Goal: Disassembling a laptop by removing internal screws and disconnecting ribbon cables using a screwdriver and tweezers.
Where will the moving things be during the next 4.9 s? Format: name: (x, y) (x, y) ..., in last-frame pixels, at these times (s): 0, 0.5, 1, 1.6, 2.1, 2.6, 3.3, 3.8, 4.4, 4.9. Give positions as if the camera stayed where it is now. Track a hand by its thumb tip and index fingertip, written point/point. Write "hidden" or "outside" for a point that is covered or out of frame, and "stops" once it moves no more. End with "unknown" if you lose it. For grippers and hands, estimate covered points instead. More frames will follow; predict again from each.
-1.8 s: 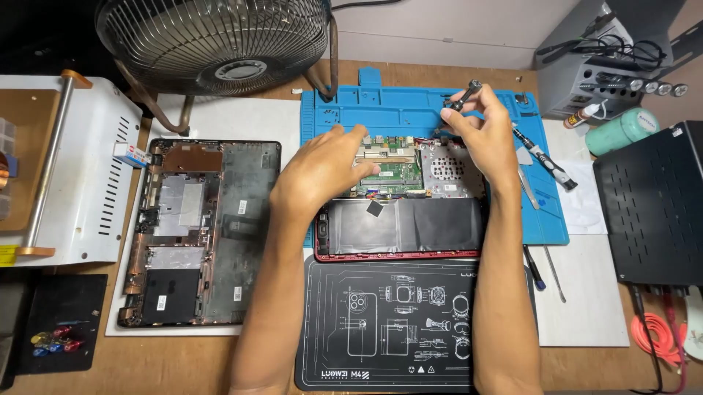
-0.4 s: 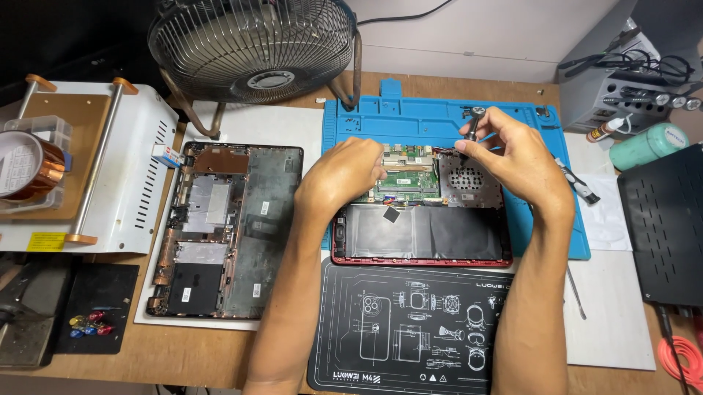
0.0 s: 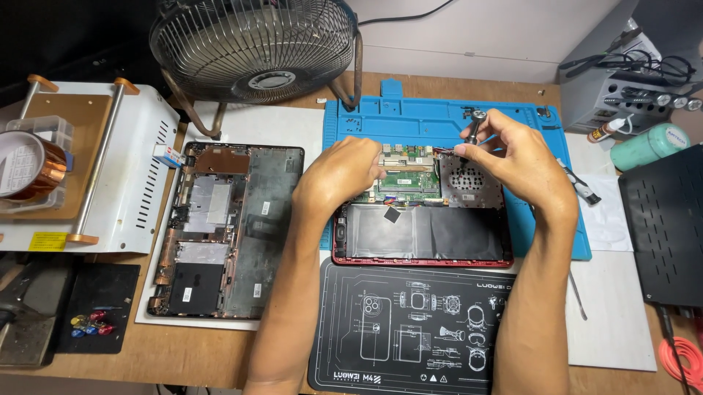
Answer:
dark precision screwdriver with silver cap: (473, 131) (477, 134) (494, 147) (487, 146) (468, 142) (445, 130) (343, 125) (331, 131) (332, 132) (341, 134)
left hand: (373, 170)/(366, 181) (374, 170)/(368, 180) (368, 167)/(368, 179) (350, 170)/(354, 182) (335, 161)/(335, 161) (345, 153)/(352, 140) (349, 144)/(357, 130) (334, 148)/(342, 136) (337, 151)/(344, 135) (346, 154)/(345, 146)
right hand: (460, 149)/(476, 142) (462, 156)/(476, 145) (475, 161)/(493, 161) (476, 159)/(488, 163) (455, 161)/(481, 158) (429, 147)/(437, 131) (397, 133)/(408, 121) (415, 125)/(423, 116) (415, 128)/(420, 119) (404, 133)/(410, 126)

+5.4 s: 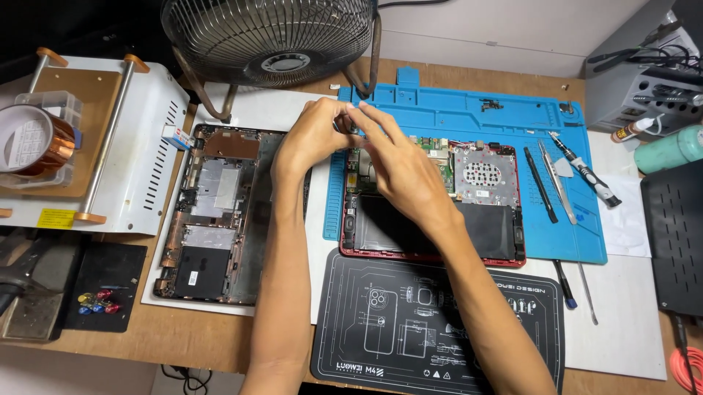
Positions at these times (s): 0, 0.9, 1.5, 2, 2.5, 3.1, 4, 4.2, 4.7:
left hand: (357, 141)/(359, 133) (357, 139)/(364, 132) (362, 142)/(364, 130) (368, 141)/(374, 131) (374, 146)/(370, 128) (363, 135)/(376, 126) (368, 142)/(369, 129) (364, 139)/(364, 131) (365, 139)/(354, 129)

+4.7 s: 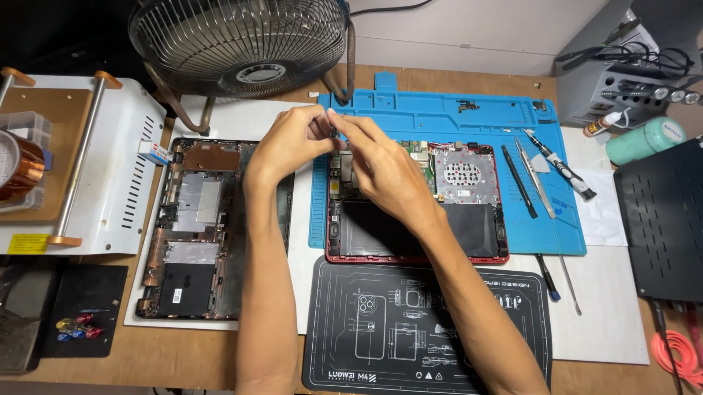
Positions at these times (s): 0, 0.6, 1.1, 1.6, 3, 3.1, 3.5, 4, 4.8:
dark precision screwdriver with silver cap: (333, 131) (336, 132) (335, 132) (334, 132) (335, 132) (335, 132) (334, 130) (334, 129) (342, 101)
left hand: (345, 145)/(334, 136) (339, 153)/(328, 137) (342, 150)/(338, 127) (340, 152)/(331, 134) (341, 149)/(340, 133) (338, 149)/(332, 137) (339, 144)/(344, 133) (341, 149)/(334, 138) (362, 108)/(359, 94)
right hand: (359, 151)/(325, 115) (362, 150)/(327, 113) (362, 151)/(327, 113) (360, 151)/(326, 114) (362, 152)/(326, 114) (361, 152)/(326, 115) (361, 152)/(327, 113) (375, 139)/(355, 96) (375, 143)/(368, 104)

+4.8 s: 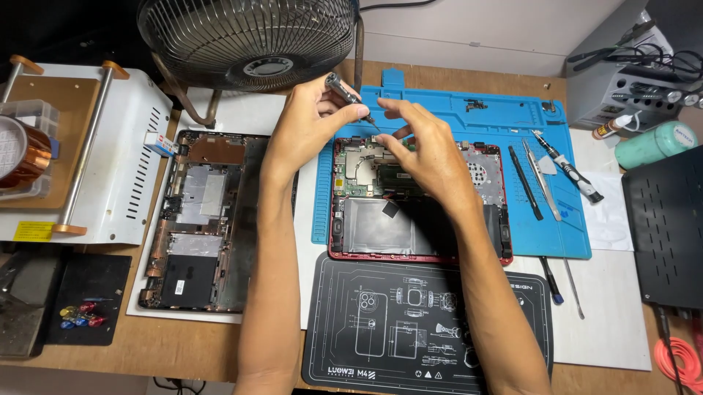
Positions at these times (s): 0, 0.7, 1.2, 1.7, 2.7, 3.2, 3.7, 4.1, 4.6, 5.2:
dark precision screwdriver with silver cap: (349, 97) (351, 93) (327, 114) (328, 116) (339, 119) (339, 128) (340, 126) (339, 124) (340, 109) (361, 97)
left hand: (370, 104)/(367, 89) (370, 104)/(361, 99) (332, 131)/(336, 121) (333, 135)/(337, 123) (345, 141)/(346, 127) (357, 155)/(346, 133) (347, 149)/(340, 131) (343, 141)/(352, 125) (348, 123)/(353, 104) (372, 110)/(379, 96)
right hand: (382, 140)/(376, 100) (384, 130)/(383, 126) (388, 129)/(385, 124) (389, 129)/(386, 125) (357, 146)/(332, 102) (361, 147)/(340, 113) (361, 145)/(342, 114) (361, 145)/(340, 112) (385, 130)/(373, 98) (385, 133)/(385, 135)

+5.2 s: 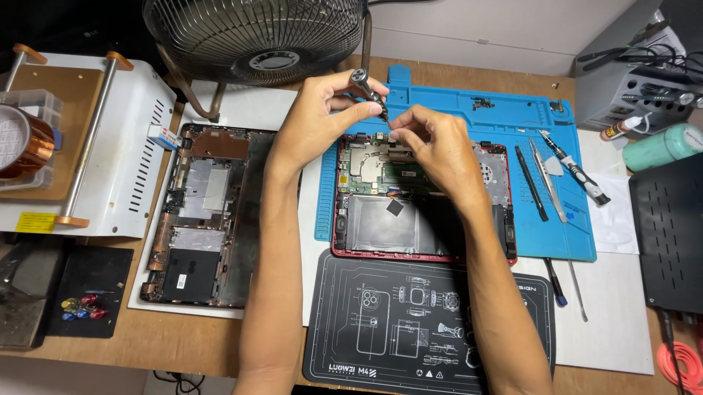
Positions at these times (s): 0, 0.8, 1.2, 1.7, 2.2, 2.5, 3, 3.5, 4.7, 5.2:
dark precision screwdriver with silver cap: (370, 93) (353, 86) (362, 89) (421, 96) (450, 113) (449, 112) (464, 110) (452, 118) (461, 111) (466, 108)
left hand: (381, 107)/(388, 92) (363, 99)/(370, 86) (373, 102)/(378, 90) (421, 109)/(431, 87) (415, 113)/(420, 90) (407, 115)/(416, 94) (405, 118)/(413, 98) (402, 118)/(410, 101) (394, 142)/(394, 145) (406, 132)/(409, 133)
right hand: (392, 130)/(392, 132) (465, 103)/(460, 106) (457, 118)/(449, 121) (414, 118)/(420, 100) (440, 127)/(441, 111) (434, 126)/(438, 111) (450, 121)/(458, 108) (435, 127)/(444, 115) (450, 113)/(458, 104) (454, 110)/(461, 102)

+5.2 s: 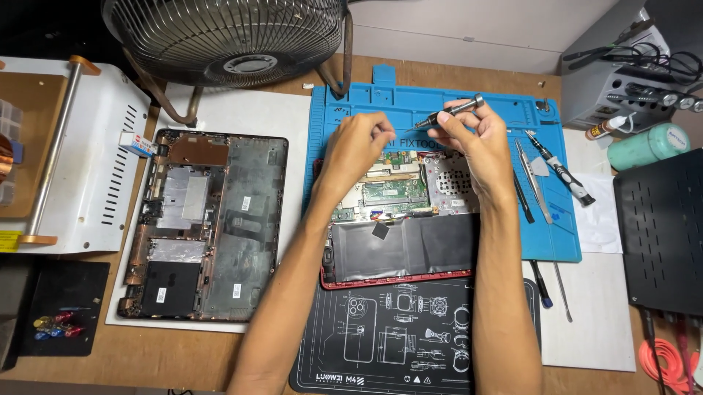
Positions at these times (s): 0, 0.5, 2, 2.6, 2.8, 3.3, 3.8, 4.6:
dark precision screwdriver with silver cap: (450, 112) (478, 107) (508, 134) (503, 132) (507, 129) (523, 129) (507, 144) (483, 144)
red laptop with exposed motherboard and battery: (405, 216) (405, 216) (416, 217) (413, 218) (413, 216) (417, 209) stops
left hand: (391, 137)/(393, 137) (326, 100)/(333, 100) (339, 176)/(321, 161) (340, 186)/(336, 169) (341, 185)/(342, 167) (367, 169)/(358, 155) stops
right hand: (439, 115)/(445, 105) (466, 108)/(473, 100) (508, 124)/(500, 141) (507, 126)/(493, 150) (512, 125)/(496, 149) (525, 129)/(509, 152) (482, 154)/(482, 150) (462, 161)/(461, 149)

